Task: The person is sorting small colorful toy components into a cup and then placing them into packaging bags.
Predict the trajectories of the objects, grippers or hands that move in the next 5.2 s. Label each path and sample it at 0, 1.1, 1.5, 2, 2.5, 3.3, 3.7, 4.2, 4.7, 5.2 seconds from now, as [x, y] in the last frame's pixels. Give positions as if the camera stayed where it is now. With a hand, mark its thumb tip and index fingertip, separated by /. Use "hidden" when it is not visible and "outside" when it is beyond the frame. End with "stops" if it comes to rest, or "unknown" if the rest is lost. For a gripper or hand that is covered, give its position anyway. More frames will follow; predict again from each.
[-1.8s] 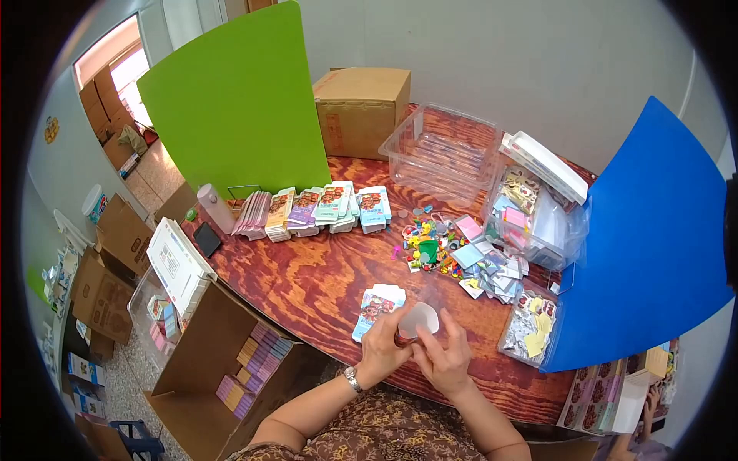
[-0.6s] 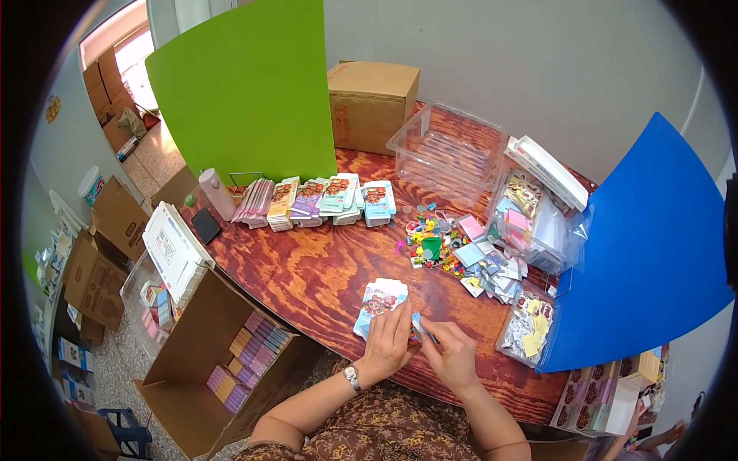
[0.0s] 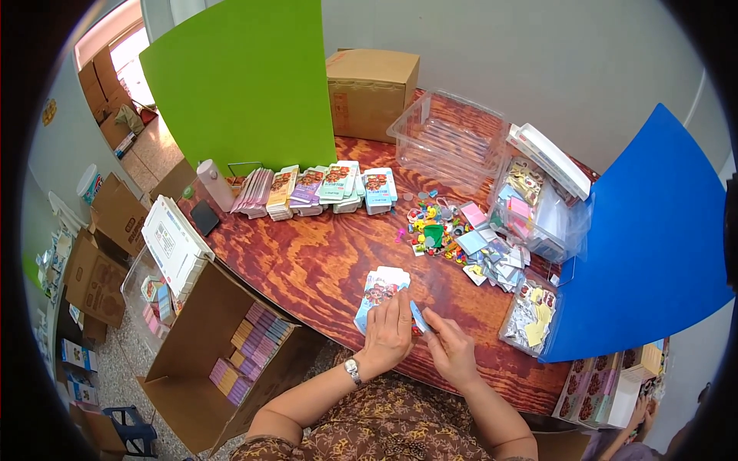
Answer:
light blue printed carton: [415, 319] [424, 326] [425, 318] [474, 328] [482, 323] stops
light blue printed carton: [378, 294] [378, 294] [378, 294] [387, 288] [395, 296] [412, 310] [415, 315] [407, 315] [410, 319] [414, 318]
left hand: [407, 326]/[402, 291] [422, 331]/[410, 296] [426, 333]/[412, 295] [398, 313]/[373, 272] [399, 315]/[378, 276] [414, 326]/[405, 299] [415, 330]/[412, 305] [415, 330]/[400, 293] [406, 330]/[400, 296] [419, 332]/[404, 294]
right hand: [427, 334]/[428, 311] [421, 334]/[431, 306] [431, 328]/[433, 306] [474, 311]/[486, 286] [414, 296]/[417, 288] [416, 323]/[416, 309] [428, 314]/[426, 304] [422, 321]/[422, 311] [422, 331]/[424, 309] [425, 328]/[431, 305]

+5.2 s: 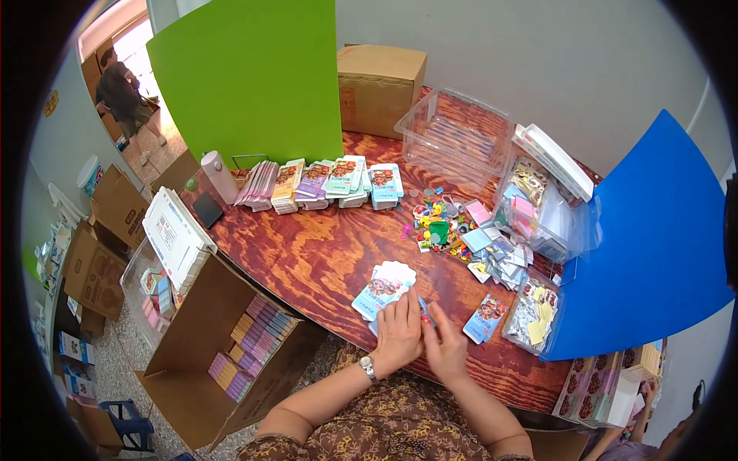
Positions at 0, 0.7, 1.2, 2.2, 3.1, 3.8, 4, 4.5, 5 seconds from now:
light blue printed carton: [421, 313] [465, 304] [465, 312] stops
light blue printed carton: [382, 288] [396, 285] [408, 300] [409, 309] [410, 313] [413, 311] [415, 309] [449, 321] [494, 309]
light blue printed carton: hidden hidden [381, 285] [381, 285] [381, 285] [381, 285] [381, 285] [381, 285] [395, 278]
left hand: [423, 329]/[409, 290] [403, 304]/[377, 265] [413, 317]/[399, 275] [412, 324]/[397, 282] [404, 323]/[398, 288] [407, 322]/[399, 289] [410, 322]/[403, 290] [428, 333]/[414, 288] [402, 301]/[380, 261]
right hand: [430, 324]/[436, 301] [438, 310]/[442, 288] [414, 323]/[419, 303] [422, 316]/[423, 303] [420, 321]/[424, 310] [418, 324]/[422, 296] [418, 323]/[422, 297] [468, 305]/[466, 291] [489, 296]/[498, 275]

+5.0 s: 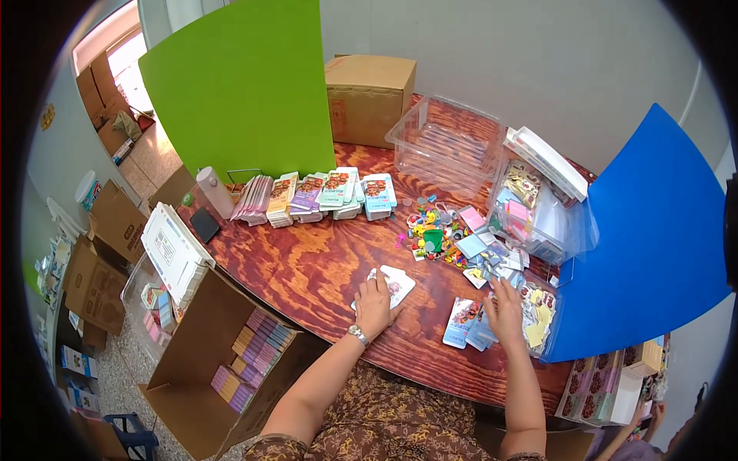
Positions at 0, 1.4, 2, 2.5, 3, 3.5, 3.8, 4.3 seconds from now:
light blue printed carton: [392, 287] [420, 317] [407, 320] [408, 319] [415, 322] [465, 319] [459, 323] [469, 314]
light blue printed carton: hidden [378, 290] [378, 290] [378, 290] [378, 290] [388, 286] [392, 288] [397, 306]
left hand: [401, 309]/[377, 270] [413, 328]/[414, 302] [413, 331]/[404, 295] [407, 333]/[400, 296] [415, 333]/[406, 296] [402, 310]/[371, 272] [397, 308]/[373, 270] [410, 326]/[380, 283]
right hand: [486, 301]/[495, 280] [444, 304]/[434, 299] [419, 318]/[422, 309] [425, 328]/[423, 311] [420, 331]/[427, 309] [483, 302]/[489, 282] [460, 304]/[465, 281] [421, 303]/[419, 297]

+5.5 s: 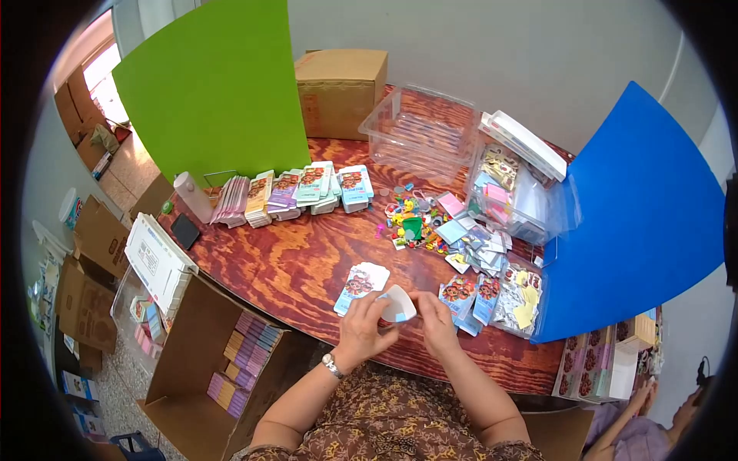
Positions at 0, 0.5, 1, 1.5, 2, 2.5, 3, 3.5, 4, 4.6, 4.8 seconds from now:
light blue printed carton: [395, 307] [389, 312] [394, 313] [401, 309] [435, 280] [425, 274] stops
light blue printed carton: [360, 287] [360, 287] [360, 287] [360, 287] [360, 287] [352, 292] [347, 301] [358, 307] [353, 318] [342, 321] [333, 321]
left hand: [393, 324]/[387, 299] [395, 327]/[381, 289] [391, 330]/[381, 292] [402, 323]/[383, 284] [385, 305]/[354, 267] [373, 314]/[338, 273] [378, 317]/[354, 276] [386, 321]/[374, 294] [385, 320]/[378, 295] [383, 321]/[370, 288] [374, 318]/[366, 289]
right hand: [417, 300]/[409, 293] [404, 313]/[402, 301] [409, 320]/[406, 300] [416, 310]/[420, 291] [456, 285]/[458, 264] [398, 305]/[396, 282] [384, 311]/[383, 291] [392, 314]/[395, 298] [395, 309]/[390, 301] [393, 309]/[390, 301] [391, 315]/[384, 304]

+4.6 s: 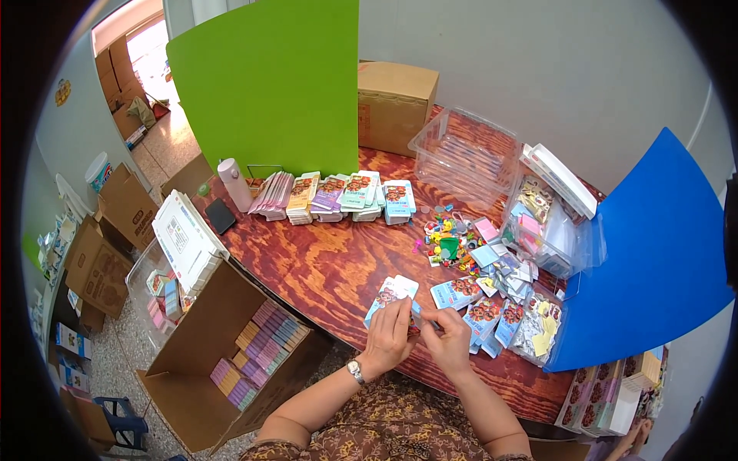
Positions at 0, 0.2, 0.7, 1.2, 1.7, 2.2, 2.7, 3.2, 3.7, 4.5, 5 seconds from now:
light blue printed carton: [413, 319] [408, 317] [417, 317] [453, 310] [463, 292] [473, 248] [449, 234] [428, 263] [426, 263] [410, 260] [395, 274]
stack of flat blue cartons: [391, 295] [391, 295] [391, 295] [395, 297] [389, 249] [397, 195] stops
small pale blue packet: [484, 256] [484, 256] [484, 256] [484, 256] [484, 256] [484, 256] [479, 254] [498, 240] [426, 287] hidden hidden
green plastic toy piece: [449, 248] [449, 248] [449, 248] [449, 248] [449, 248] [449, 248] [449, 248] [449, 248] [449, 248] [456, 233] [445, 256]
left hand: [412, 331]/[407, 298] [404, 328]/[403, 298] [408, 334]/[404, 300] [395, 318]/[372, 292] [381, 256]/[370, 245] [413, 246]/[411, 217] [429, 305]/[409, 267] [424, 322]/[408, 284] [424, 313]/[411, 284] [417, 317]/[399, 285] [420, 313]/[402, 282]
right hand: [425, 320]/[423, 313] [423, 326]/[418, 315] [422, 335]/[424, 313] [471, 311]/[480, 293] [470, 306]/[479, 288] [470, 287]/[473, 275] [470, 262]/[478, 242] [496, 257]/[493, 251] [445, 293]/[442, 283] [463, 233]/[466, 231] [446, 259]/[452, 250]

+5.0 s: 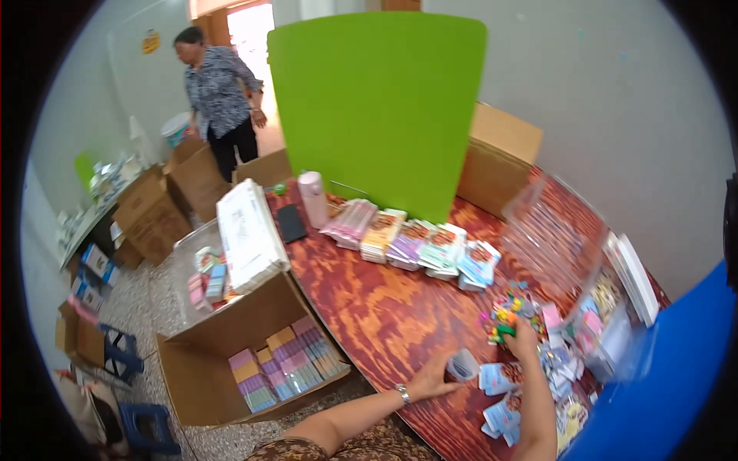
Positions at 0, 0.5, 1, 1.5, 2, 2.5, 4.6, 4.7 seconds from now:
light blue printed carton: [461, 368] [457, 362] [454, 378] [455, 373] [446, 370] [446, 368] [465, 378] [478, 380]
green plastic toy piece: [505, 332] [494, 341] [462, 372] [464, 373] [451, 367] [450, 365] [470, 376] [481, 380]
small pale yellow sticker: hidden hidden hidden hidden hidden hidden [550, 414] [517, 407]
left hand: [462, 383]/[456, 349] [458, 380]/[453, 348] [457, 392]/[456, 360] [456, 390]/[455, 356] [449, 387]/[447, 354] [450, 387]/[444, 358] [459, 394]/[459, 361] [466, 394]/[470, 363]
right hand: [505, 334]/[514, 327] [496, 346]/[496, 336] [467, 378]/[470, 367] [466, 381]/[469, 370] [536, 386]/[544, 373] [557, 407]/[562, 403] [555, 405]/[553, 406] [519, 396]/[519, 395]

